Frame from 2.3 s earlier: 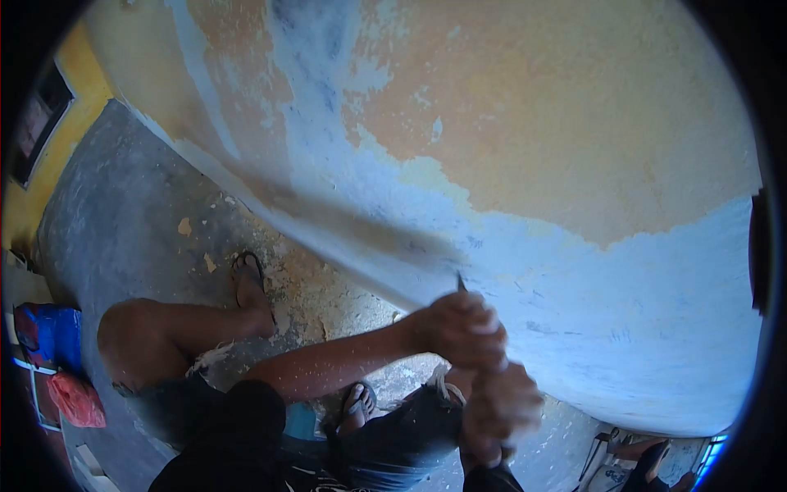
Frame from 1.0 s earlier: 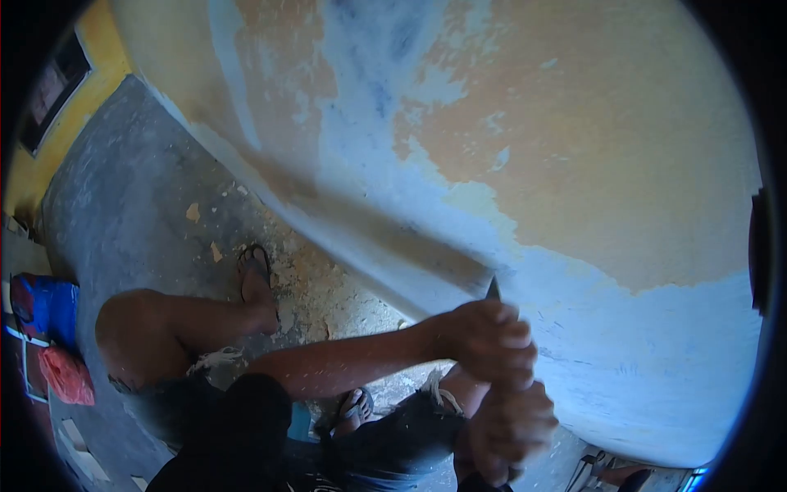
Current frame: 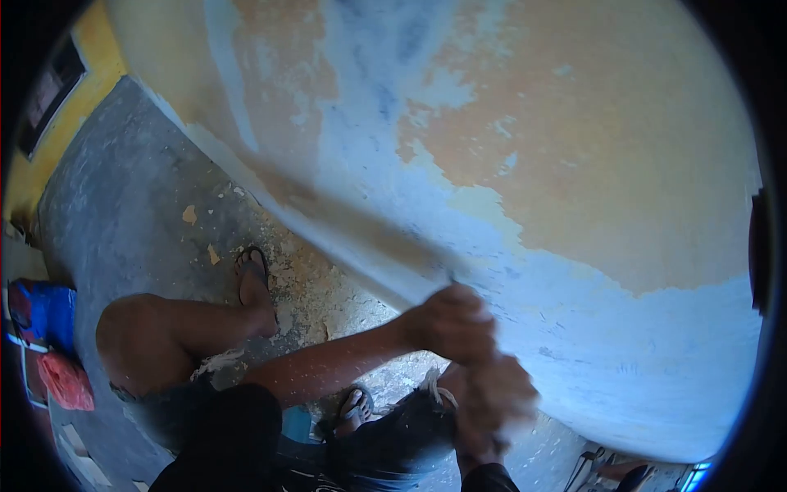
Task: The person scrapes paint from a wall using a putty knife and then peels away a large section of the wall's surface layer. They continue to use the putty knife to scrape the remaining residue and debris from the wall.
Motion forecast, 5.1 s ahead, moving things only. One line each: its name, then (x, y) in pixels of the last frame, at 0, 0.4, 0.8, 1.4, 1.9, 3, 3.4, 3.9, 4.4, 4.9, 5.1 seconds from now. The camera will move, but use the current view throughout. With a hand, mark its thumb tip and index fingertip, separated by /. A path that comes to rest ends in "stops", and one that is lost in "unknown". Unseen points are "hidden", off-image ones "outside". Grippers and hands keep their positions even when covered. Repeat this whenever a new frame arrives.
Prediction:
metal putty knife: (454, 284) (478, 295) (471, 290) (496, 293) (483, 285) (407, 265) (403, 270) (424, 277) (424, 271) (426, 275) (411, 271)
left hand: (497, 346)/(471, 342) (516, 358)/(488, 359) (506, 349)/(488, 352) (530, 356)/(507, 355) (517, 350)/(493, 349) (456, 315)/(437, 317) (445, 316)/(428, 318) (461, 327)/(438, 329) (458, 327)/(438, 330) (461, 328)/(441, 331) (456, 322)/(437, 324)
right hand: (471, 385)/(479, 406) (476, 444)/(488, 436) (472, 423)/(479, 424) (495, 444)/(504, 442) (490, 429)/(496, 435) (413, 361)/(440, 382) (408, 368)/(427, 388) (409, 382)/(425, 393) (402, 393)/(415, 406) (399, 403)/(422, 399) (403, 384)/(431, 386)

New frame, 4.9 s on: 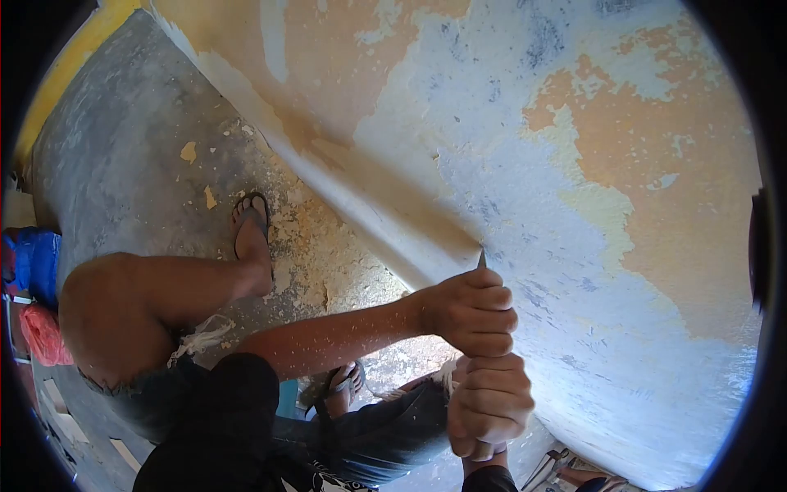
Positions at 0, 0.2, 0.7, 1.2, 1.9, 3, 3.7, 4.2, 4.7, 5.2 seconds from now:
metal putty knife: (482, 263) (460, 253) (464, 256) (432, 244) (426, 240) (401, 306) (410, 255) (416, 252) (425, 248) (421, 260)
left hand: (506, 329)/(485, 331) (496, 319)/(477, 318) (493, 320)/(476, 318) (466, 301)/(450, 300) (447, 292)/(432, 290) (359, 280)/(353, 244) (409, 256)/(417, 262) (414, 256)/(425, 261) (412, 256)/(418, 264) (425, 253)/(430, 264)
right hand: (433, 412)/(462, 411) (435, 388)/(469, 394) (427, 399)/(453, 396) (415, 369)/(438, 376) (404, 345)/(429, 354) (397, 328)/(387, 328) (399, 270)/(394, 269) (401, 272)/(404, 270) (411, 278)/(421, 270) (412, 281)/(418, 277)

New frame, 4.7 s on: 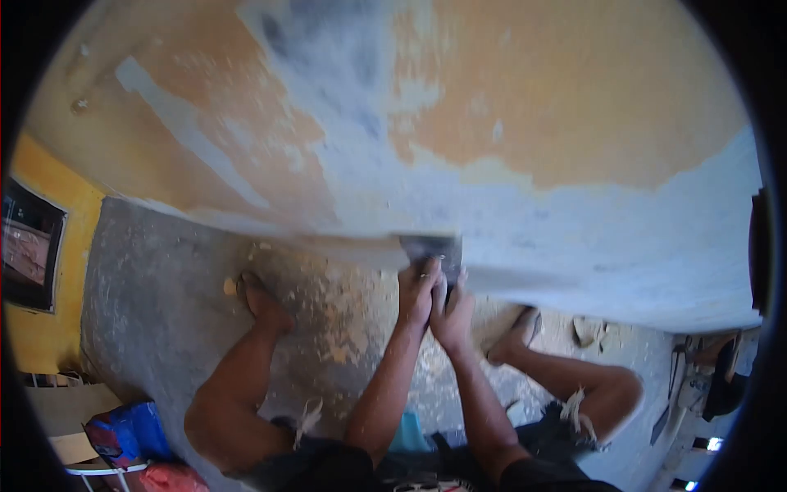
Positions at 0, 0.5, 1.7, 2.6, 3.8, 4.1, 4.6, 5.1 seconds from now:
metal putty knife: (437, 256) (439, 266) (444, 264) (444, 262) (451, 272) (480, 262) (478, 263) (484, 269)
left hand: (430, 268)/(440, 270) (436, 260)/(446, 265) (440, 270)/(452, 269) (441, 259)/(453, 262) (449, 277)/(459, 279) (481, 260)/(488, 269) (481, 263)/(487, 269) (483, 267)/(487, 271)
right hand: (437, 283)/(445, 273) (440, 285)/(447, 279) (444, 289)/(452, 284) (446, 283)/(451, 282) (452, 294)/(456, 294) (475, 285)/(476, 286) (479, 288)/(480, 284) (482, 288)/(480, 282)

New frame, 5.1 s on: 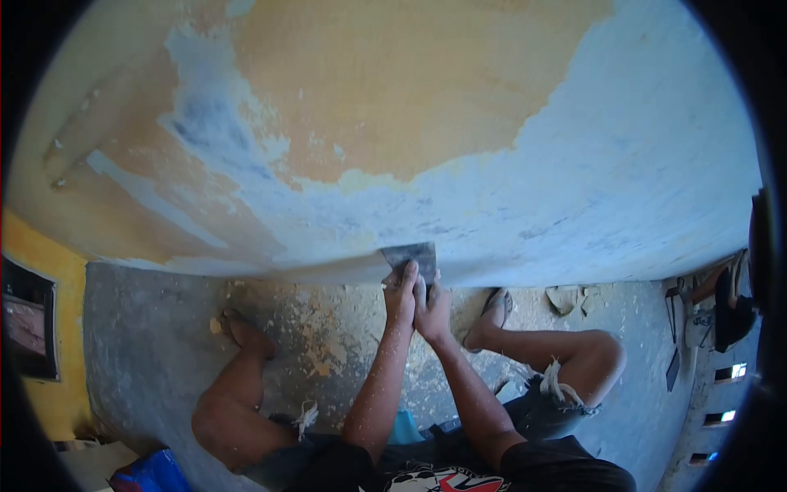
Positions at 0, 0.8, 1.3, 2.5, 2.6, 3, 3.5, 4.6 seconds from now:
metal putty knife: (416, 261) (423, 260) (421, 261) (446, 231) (436, 243) (439, 235) (456, 226) (436, 240)
left hand: (412, 259)/(419, 262) (421, 260)/(428, 263) (418, 253)/(425, 259) (446, 234)/(452, 239) (437, 239)/(444, 247) (441, 236)/(445, 243) (462, 220)/(464, 240) (435, 247)/(437, 254)
right hand: (417, 278)/(419, 274) (424, 275)/(425, 270) (421, 279)/(428, 272) (445, 260)/(438, 263) (438, 266)/(431, 268) (440, 262)/(434, 262) (458, 248)/(446, 254) (437, 270)/(427, 276)

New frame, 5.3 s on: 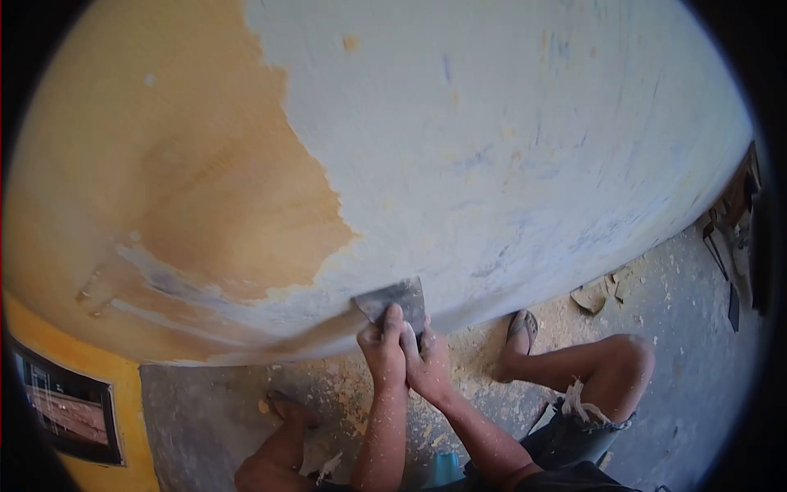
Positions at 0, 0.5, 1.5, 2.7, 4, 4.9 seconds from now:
metal putty knife: (397, 303) (413, 319) (430, 302) (401, 339) (377, 334) (368, 336)
left hand: (394, 304)/(403, 306) (408, 318)/(413, 319) (426, 311)/(429, 313) (394, 339)/(411, 336) (368, 336)/(383, 333) (354, 338)/(373, 336)
right hand: (406, 322)/(405, 324) (417, 332)/(416, 332) (428, 324)/(422, 327) (401, 349)/(416, 351) (378, 345)/(392, 347) (374, 346)/(387, 348)

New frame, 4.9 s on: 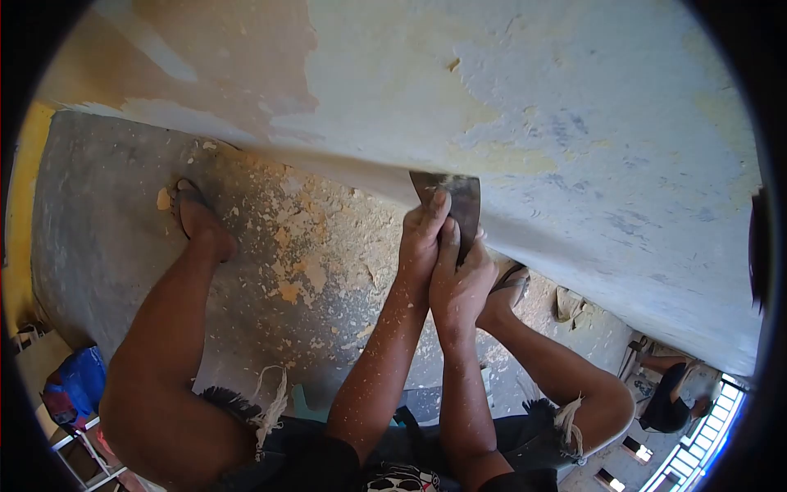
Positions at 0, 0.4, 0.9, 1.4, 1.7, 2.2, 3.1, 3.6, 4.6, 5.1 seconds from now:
metal putty knife: (453, 203) (462, 205) (474, 190) (465, 206) (471, 202) (510, 172) (498, 183) (487, 198) (233, 255) (543, 391)
left hand: (437, 193)/(462, 209) (447, 192)/(461, 210) (464, 176)/(476, 193) (451, 194)/(460, 215) (456, 187)/(464, 213) (499, 155)/(499, 196) (498, 171)/(510, 209) (464, 182)/(487, 208) (211, 234)/(237, 225) (541, 344)/(546, 336)
right hand: (454, 225)/(454, 235) (455, 226)/(454, 236) (471, 212)/(463, 222) (451, 227)/(443, 237) (456, 222)/(451, 231) (481, 215)/(465, 230) (480, 240)/(475, 258) (472, 233)/(468, 245) unknown

